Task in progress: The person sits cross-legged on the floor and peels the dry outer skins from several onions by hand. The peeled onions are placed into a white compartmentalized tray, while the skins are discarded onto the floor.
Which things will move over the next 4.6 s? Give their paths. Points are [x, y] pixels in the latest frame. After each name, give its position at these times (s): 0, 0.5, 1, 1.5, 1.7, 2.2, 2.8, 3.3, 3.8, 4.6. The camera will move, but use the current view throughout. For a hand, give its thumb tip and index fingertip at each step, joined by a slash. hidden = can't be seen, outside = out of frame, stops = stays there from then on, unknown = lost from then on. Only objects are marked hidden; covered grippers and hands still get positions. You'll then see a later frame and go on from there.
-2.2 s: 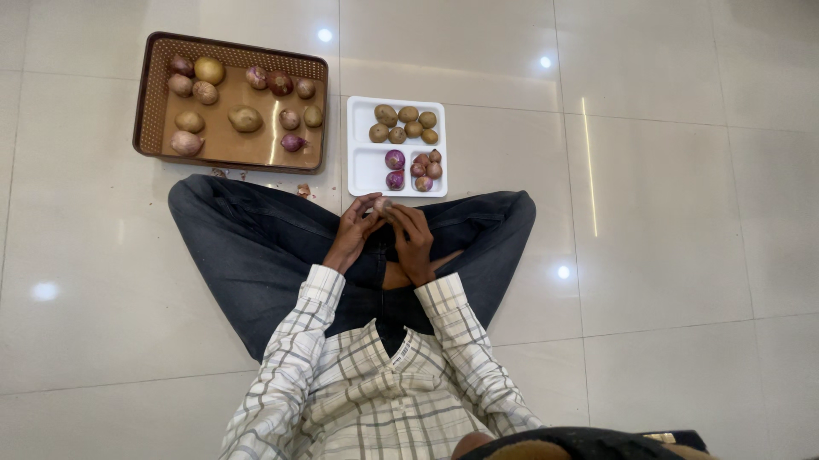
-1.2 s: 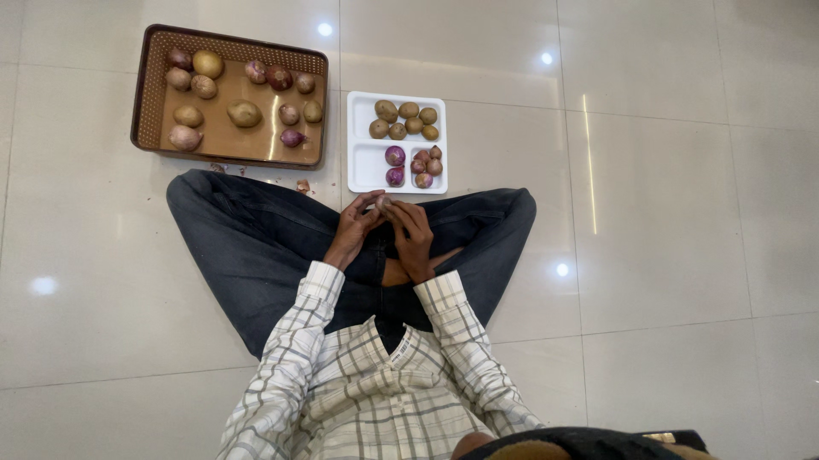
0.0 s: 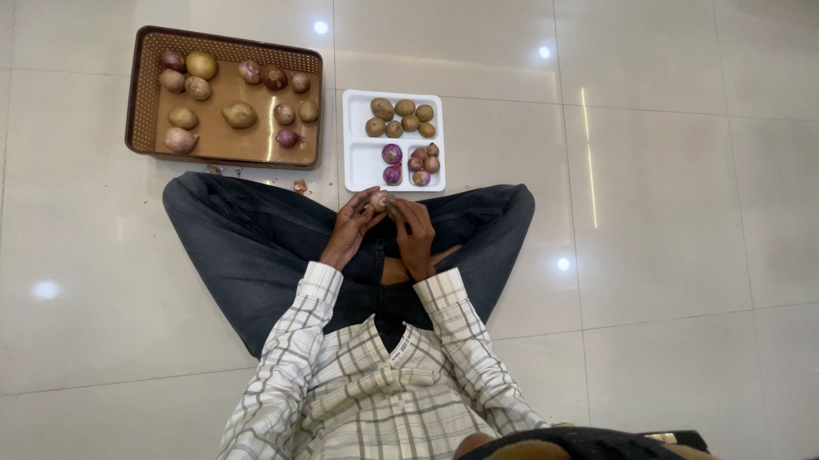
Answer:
right hand: [393, 210]/[393, 199] [393, 210]/[393, 199] [389, 212]/[389, 202] [396, 210]/[393, 198] [388, 217]/[385, 204] [390, 215]/[386, 204] [401, 207]/[399, 198] [400, 207]/[399, 197] [385, 220]/[380, 209] [390, 214]/[386, 203]

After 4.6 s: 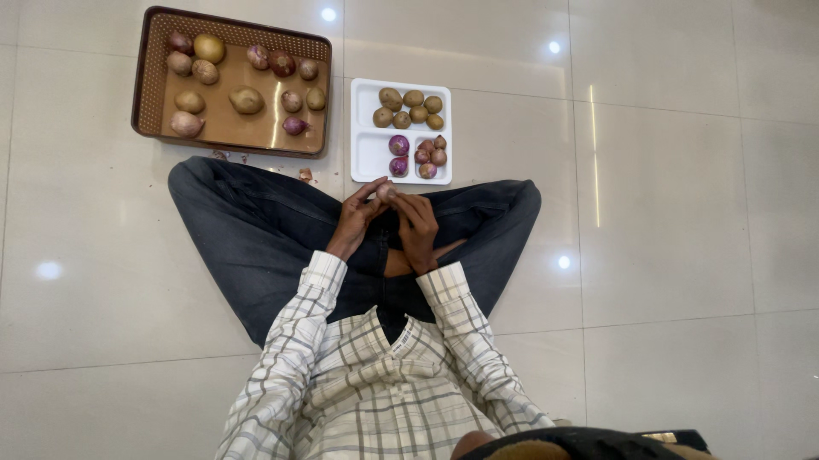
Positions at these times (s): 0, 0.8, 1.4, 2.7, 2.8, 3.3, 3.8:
left hand: [381, 199]/[387, 180] [386, 208]/[386, 175] [378, 196]/[386, 179] [380, 202]/[367, 189] [381, 204]/[367, 190] [382, 203]/[370, 188] [384, 204]/[377, 185]

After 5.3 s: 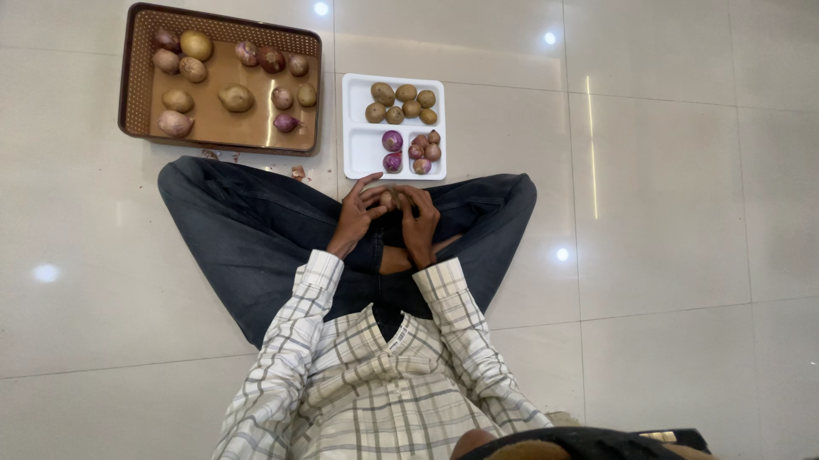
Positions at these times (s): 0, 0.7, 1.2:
left hand: [388, 210]/[382, 174] [377, 192]/[374, 180] [374, 194]/[377, 178]

